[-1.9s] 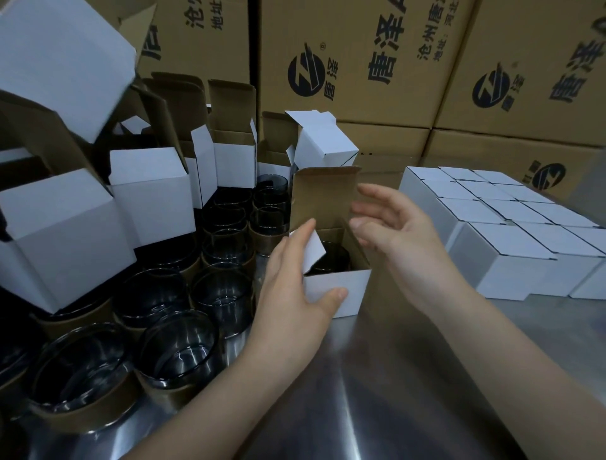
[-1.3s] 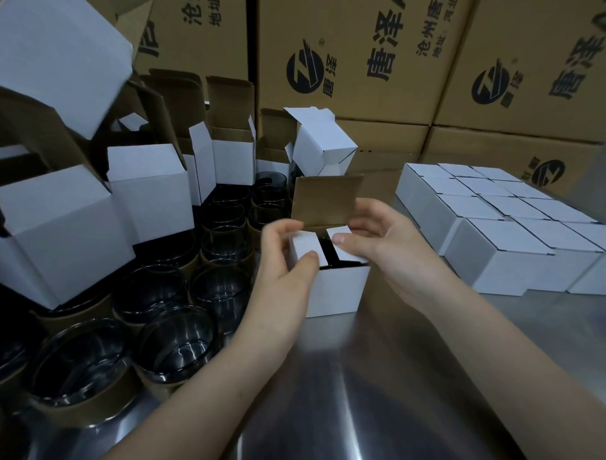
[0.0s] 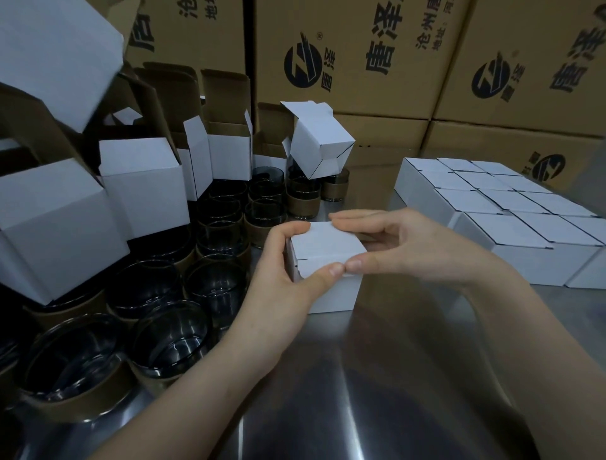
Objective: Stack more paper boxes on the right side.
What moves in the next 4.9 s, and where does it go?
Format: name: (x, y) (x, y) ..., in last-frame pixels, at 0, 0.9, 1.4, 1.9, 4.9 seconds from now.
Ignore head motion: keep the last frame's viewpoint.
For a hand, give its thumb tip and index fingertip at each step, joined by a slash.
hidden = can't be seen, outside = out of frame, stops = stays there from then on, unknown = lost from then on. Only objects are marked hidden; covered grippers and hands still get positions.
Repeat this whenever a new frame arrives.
left hand: (345, 264)/(316, 224) (339, 253)/(317, 224) (326, 248)/(320, 225) (326, 255)/(319, 226) unknown
right hand: (352, 273)/(326, 226) (353, 268)/(327, 227) (348, 252)/(330, 232) (347, 260)/(330, 236) unknown

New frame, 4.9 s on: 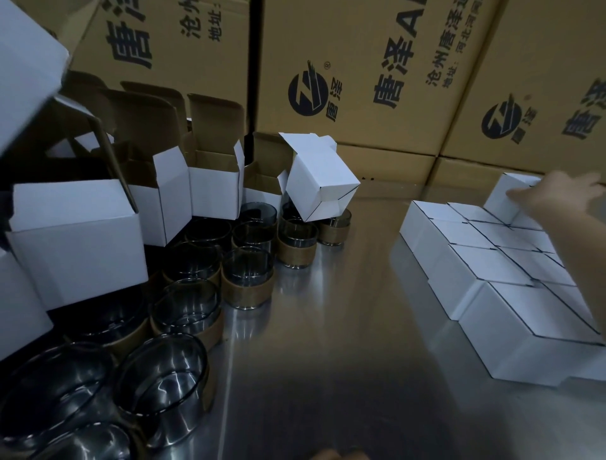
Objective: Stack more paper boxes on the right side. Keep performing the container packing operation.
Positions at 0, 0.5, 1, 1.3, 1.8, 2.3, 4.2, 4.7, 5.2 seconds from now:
white paper box: (320, 180) (324, 194) (329, 208) (332, 217) (326, 334) (303, 316) (319, 326) (323, 330) (317, 347)
glass cup with brown sleeve: (85, 446) (85, 446) (85, 446) (85, 446) (85, 446) (85, 446) (85, 446) (136, 391) (218, 302)

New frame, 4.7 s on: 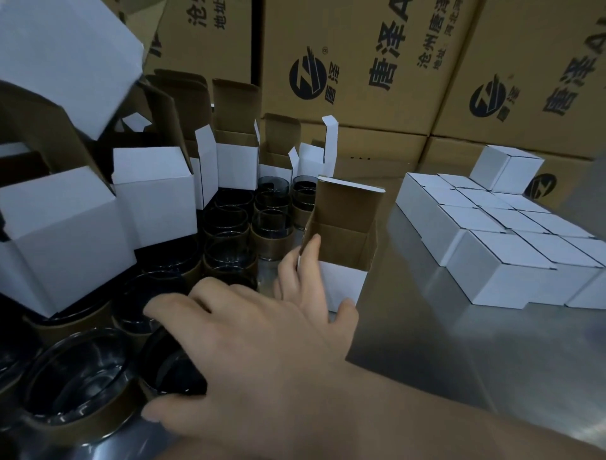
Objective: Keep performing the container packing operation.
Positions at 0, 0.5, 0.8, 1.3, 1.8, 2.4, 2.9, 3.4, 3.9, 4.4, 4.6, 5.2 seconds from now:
white paper box: (341, 261) (337, 274) (330, 266) (334, 271) (328, 277) (331, 284) (341, 291) (349, 291) (352, 290) (353, 290) (353, 290) (343, 278)
glass cup with brown sleeve: (226, 297) (283, 213) (330, 193) (348, 217) (345, 231) (339, 237) (346, 243) (354, 251) (358, 263) (347, 271) (345, 273) (342, 264)
left hand: (351, 297)/(314, 236) (348, 296)/(310, 233) (345, 292)/(307, 222) (349, 289)/(303, 219) (358, 274)/(310, 210) (356, 271)/(320, 223) (392, 302)/(305, 201) (368, 311)/(309, 222) (368, 310)/(326, 238) (369, 308)/(327, 239) (370, 307)/(326, 237) (350, 295)/(317, 220)

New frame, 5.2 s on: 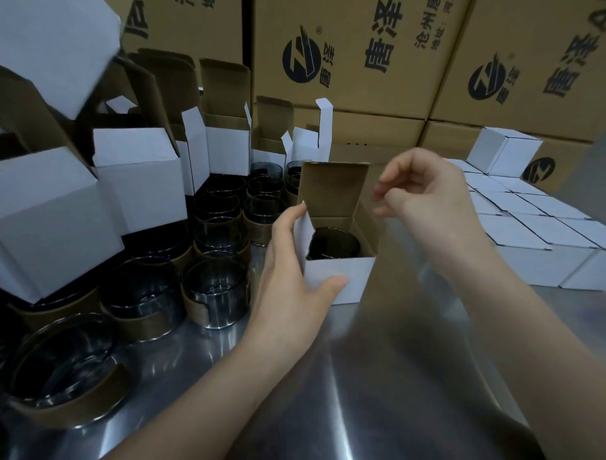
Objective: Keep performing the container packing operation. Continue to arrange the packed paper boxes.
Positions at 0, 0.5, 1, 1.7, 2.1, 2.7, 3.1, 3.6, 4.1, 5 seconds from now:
white paper box: (335, 261) (333, 259) (333, 261) (331, 260) (331, 262) (331, 262) (332, 262) (330, 261) (330, 262) (324, 242)
left hand: (343, 278)/(308, 202) (322, 238)/(328, 227) (318, 234)/(295, 185) (343, 262)/(324, 222) (335, 251)/(323, 219) (338, 248)/(324, 218) (324, 236)/(324, 219) (325, 247)/(324, 222) (327, 256)/(328, 223) (336, 280)/(301, 216)
right hand: (390, 198)/(380, 182) (338, 223)/(343, 203) (343, 226)/(330, 213) (343, 274)/(328, 218) (352, 253)/(330, 224) (346, 261)/(328, 232) (341, 238)/(328, 233) (339, 253)/(327, 236) (337, 255)/(323, 237) (308, 240)/(333, 206)

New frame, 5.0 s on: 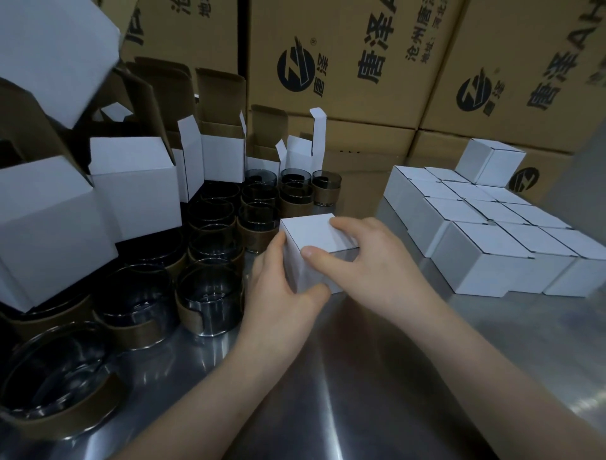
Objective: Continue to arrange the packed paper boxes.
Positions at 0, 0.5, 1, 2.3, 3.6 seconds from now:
white paper box: (317, 250) (376, 187) hidden (514, 170) (514, 170)
left hand: (329, 288)/(295, 224) (393, 324)/(389, 316) unknown
right hand: (301, 248)/(326, 214) (376, 185)/(402, 161) unknown

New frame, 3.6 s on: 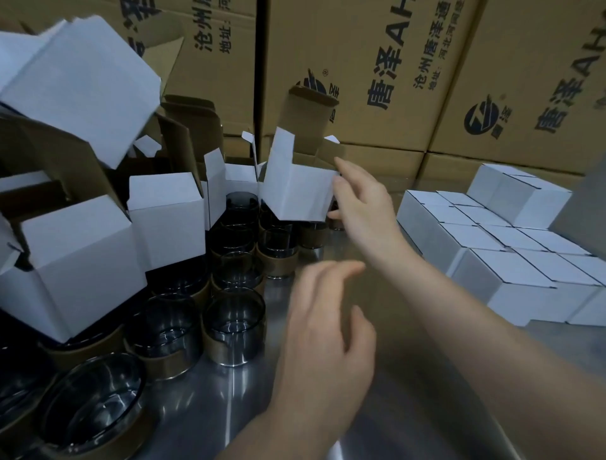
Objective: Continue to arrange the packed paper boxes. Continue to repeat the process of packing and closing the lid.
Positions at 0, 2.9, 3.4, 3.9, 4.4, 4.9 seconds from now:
white paper box: hidden (359, 294) (350, 287) (343, 286) stops
glass cup with brown sleeve: (233, 326) (257, 250) (348, 218) (346, 226) (349, 232) (350, 247)

